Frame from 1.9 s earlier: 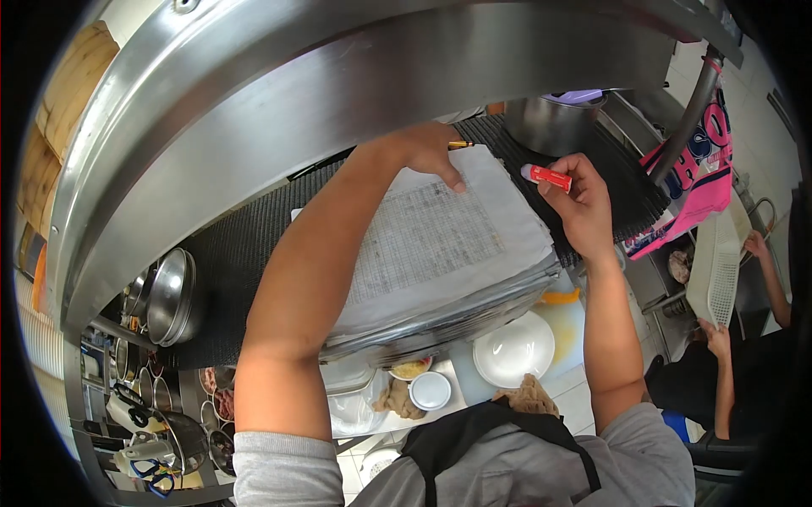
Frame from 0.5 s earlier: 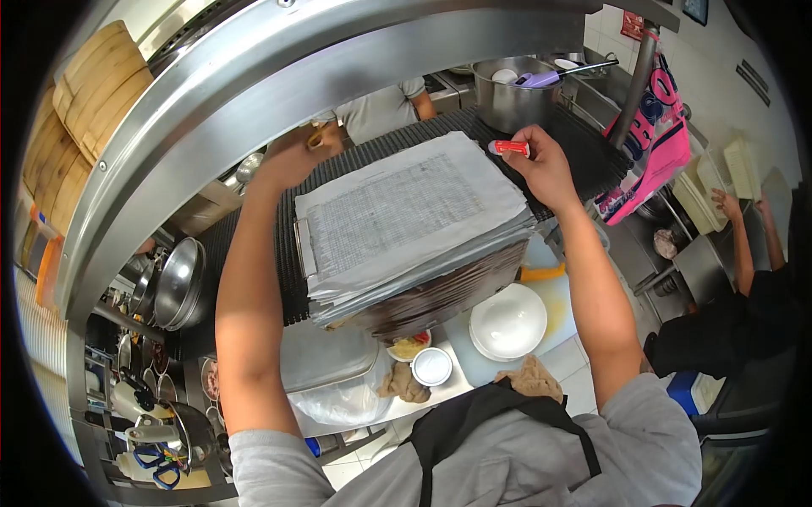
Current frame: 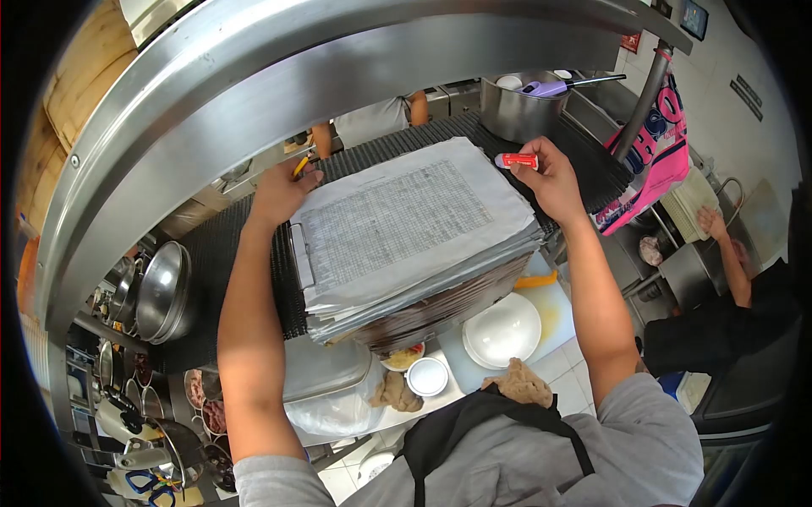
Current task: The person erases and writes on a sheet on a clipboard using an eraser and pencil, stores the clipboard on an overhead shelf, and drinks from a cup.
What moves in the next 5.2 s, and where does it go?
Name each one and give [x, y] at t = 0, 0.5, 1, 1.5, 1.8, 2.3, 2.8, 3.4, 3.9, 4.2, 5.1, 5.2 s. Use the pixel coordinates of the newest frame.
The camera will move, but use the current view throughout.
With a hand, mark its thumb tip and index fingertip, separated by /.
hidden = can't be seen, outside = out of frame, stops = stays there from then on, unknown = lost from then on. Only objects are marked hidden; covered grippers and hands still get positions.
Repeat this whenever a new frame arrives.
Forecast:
yellow pencil: [301, 166] [300, 168] [301, 168] [301, 168] [303, 170] [304, 170] [307, 177] [308, 200] [312, 198] [322, 194] [378, 170] [385, 167]
eraser in red sleeve: [518, 161] [518, 160] [518, 161] [519, 158] [519, 133] [449, 132] [458, 144] [500, 157] [553, 162] [550, 165] [547, 171] [548, 172]
left hand: [318, 175]/[305, 176] [317, 176]/[305, 178] [317, 176]/[305, 179] [318, 177]/[307, 180] [319, 179]/[308, 180] [320, 180]/[309, 183] [328, 200]/[313, 191] [309, 243]/[302, 221] [322, 244]/[307, 219] [331, 240]/[312, 213] [389, 217]/[361, 190] [396, 213]/[367, 188]
right hand: [512, 165]/[520, 159] [513, 166]/[520, 159] [513, 166]/[520, 159] [518, 161]/[520, 150] [514, 134]/[518, 130] [450, 139]/[441, 129] [453, 163]/[453, 147] [478, 173]/[488, 164] [529, 166]/[540, 171] [526, 168]/[539, 172] [523, 175]/[534, 177] [523, 176]/[534, 178]

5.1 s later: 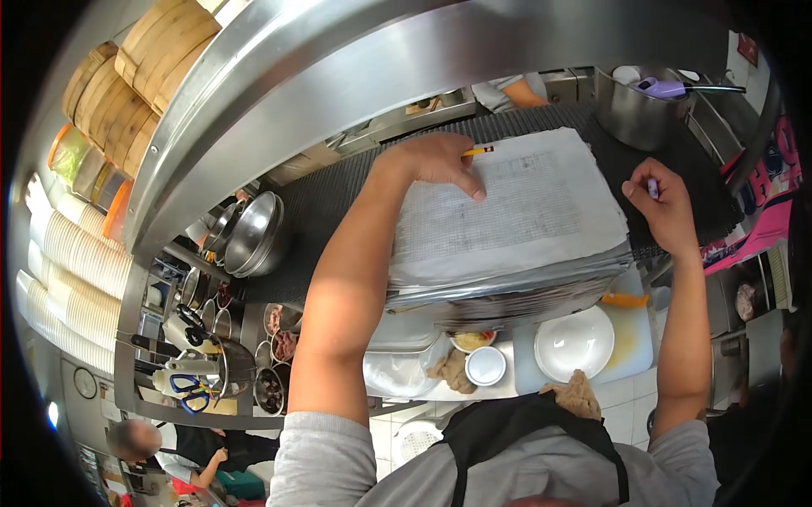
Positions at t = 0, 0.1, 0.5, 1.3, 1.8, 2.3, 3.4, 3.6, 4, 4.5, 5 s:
yellow pencil: [475, 152] [482, 150] [504, 147] [529, 143] [526, 143] [526, 142] [546, 124] [528, 149] [581, 144] [603, 144] [602, 150]
eraser in red sleeve: [652, 188] [653, 188] [653, 185] [604, 168] [578, 171] [573, 177] [532, 168] [523, 167] [420, 205] [322, 246] [319, 248]
left hand: [478, 202]/[457, 170] [485, 200]/[463, 168] [509, 199]/[486, 165] [539, 193]/[511, 160] [540, 194]/[512, 167] [538, 192]/[509, 165] [511, 80]/[532, 99] [475, 108]/[500, 123] [460, 145]/[466, 150] [305, 229]/[309, 226] [299, 236]/[304, 234]
right hand: [626, 186]/[637, 191] [625, 187]/[637, 192] [626, 184]/[638, 191] [605, 175]/[600, 163] [578, 185]/[577, 170] [576, 189]/[573, 177] [552, 118]/[543, 102] [523, 137]/[520, 136] [532, 160]/[542, 181] [561, 159]/[580, 168] [566, 164]/[581, 176]

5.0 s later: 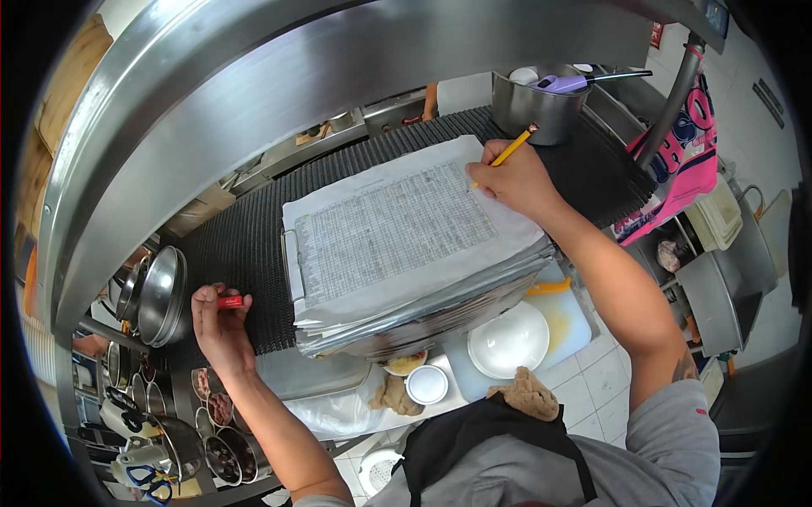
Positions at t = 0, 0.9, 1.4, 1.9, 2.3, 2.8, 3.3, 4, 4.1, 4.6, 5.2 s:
yellow pencil: [507, 152] [508, 153] [507, 153] [507, 152] [506, 152] [519, 144] [520, 131] [325, 241] [321, 249] stops
left hand: [207, 292]/[212, 289] [206, 293]/[211, 288] [206, 294]/[212, 287] [207, 293]/[212, 286] [208, 293]/[213, 289] [213, 294]/[213, 286] [224, 290]/[210, 277] [298, 274]/[290, 274] [298, 268]/[291, 270] [300, 259]/[294, 254] [301, 254]/[292, 251]
right hand: [471, 172]/[488, 181] [470, 173]/[490, 180] [471, 173]/[487, 181] [472, 171]/[489, 180] [473, 173]/[488, 181] [480, 158]/[494, 169] [488, 129]/[481, 127] [348, 233]/[343, 226] [345, 237]/[339, 230] [337, 239]/[327, 234] [323, 247]/[317, 242]

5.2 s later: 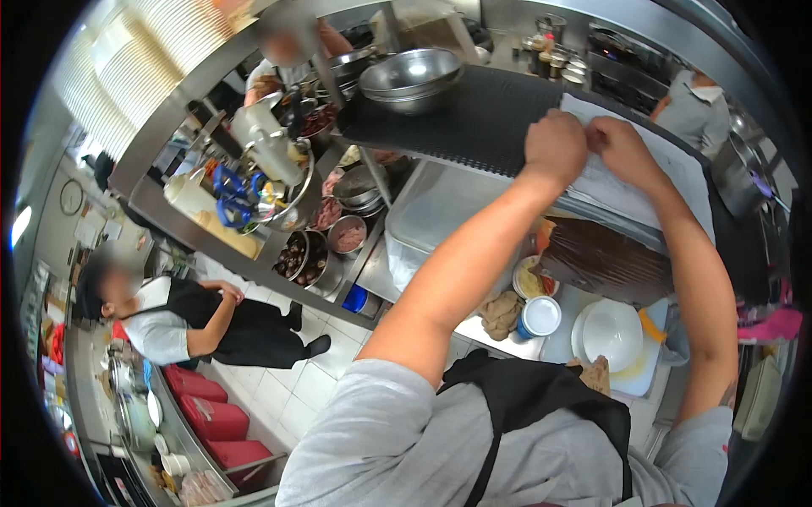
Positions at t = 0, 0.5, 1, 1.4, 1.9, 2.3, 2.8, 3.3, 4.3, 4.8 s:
brown-covered clipboard with sheets: [634, 177] [634, 177] [634, 177] [634, 177] [634, 177] [650, 206] [677, 162] [653, 161] [637, 171] [611, 229]
left hand: [575, 136]/[564, 130] [557, 117]/[554, 111] [624, 174]/[629, 165] [539, 164]/[555, 149] [514, 255]/[510, 218] [506, 289]/[536, 237] [549, 146]/[574, 128] [604, 155]/[568, 147] [595, 133]/[579, 138] [528, 257]/[507, 215]
right hand: [593, 145]/[590, 139] [660, 150]/[659, 133] [709, 296]/[705, 290] [634, 339]/[633, 326] [654, 317]/[663, 290] [705, 373]/[706, 340] [773, 252]/[765, 221] [730, 221]/[736, 209] [709, 226]/[712, 220] [721, 216]/[713, 217]

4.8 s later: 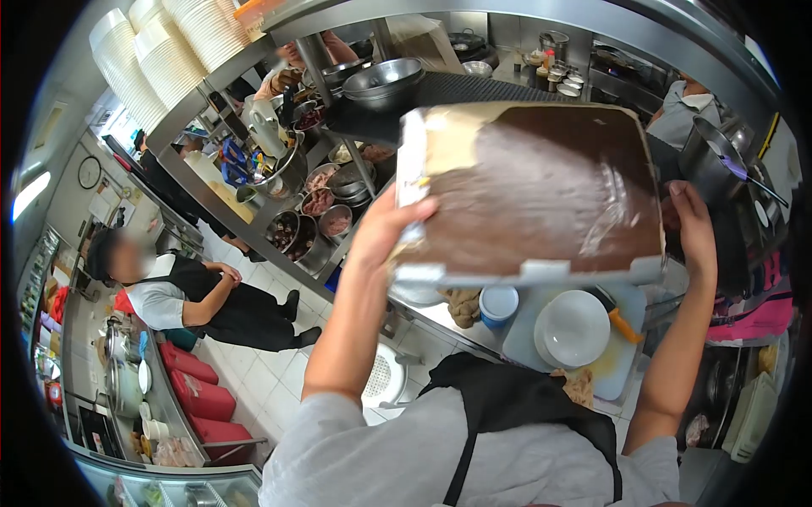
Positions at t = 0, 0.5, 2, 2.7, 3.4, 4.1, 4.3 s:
brown-covered clipboard with sheets: [530, 193] [148, 152] [204, 38] [213, 40] stops
left hand: [433, 204]/[429, 178] [92, 279]/[84, 273] [186, 73]/[177, 78] [171, 118]/[164, 119] [183, 132]/[168, 124] [194, 139]/[161, 116] [194, 140]/[161, 116]
right hand: [670, 186]/[664, 192] [634, 175]/[635, 169] [650, 172]/[649, 175] [647, 171]/[647, 174] [659, 191]/[666, 176] [698, 229]/[697, 225] [690, 210]/[690, 207]

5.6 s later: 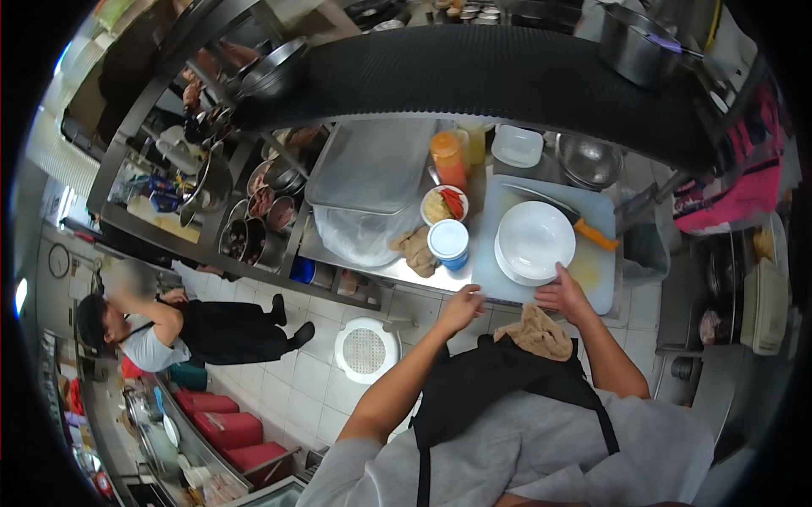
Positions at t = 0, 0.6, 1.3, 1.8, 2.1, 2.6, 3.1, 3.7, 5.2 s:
blue cup with white top: [449, 243] [449, 243] [449, 243] [447, 243] [450, 242] [425, 311] [395, 392] [482, 473] hidden
stack of white bowls: [535, 242] [531, 236] [531, 225] stops
orange-handled knife: [570, 217] [569, 213] [588, 221] [581, 205] [579, 206] [563, 194] [573, 204] [657, 426] [657, 426]
left hand: [480, 296]/[479, 287] [516, 269]/[524, 276] [436, 282]/[418, 270] [464, 263]/[427, 241] [466, 252]/[430, 241] [451, 322]/[415, 301] [425, 393]/[390, 378] [508, 465]/[471, 447] unknown
right hand: [562, 263]/[548, 282] [592, 244]/[589, 230] [607, 246]/[602, 229] [603, 221]/[595, 209] [596, 219]/[589, 211] [586, 205]/[582, 198] [585, 214]/[581, 200] [480, 489]/[463, 471] [610, 409]/[615, 409]

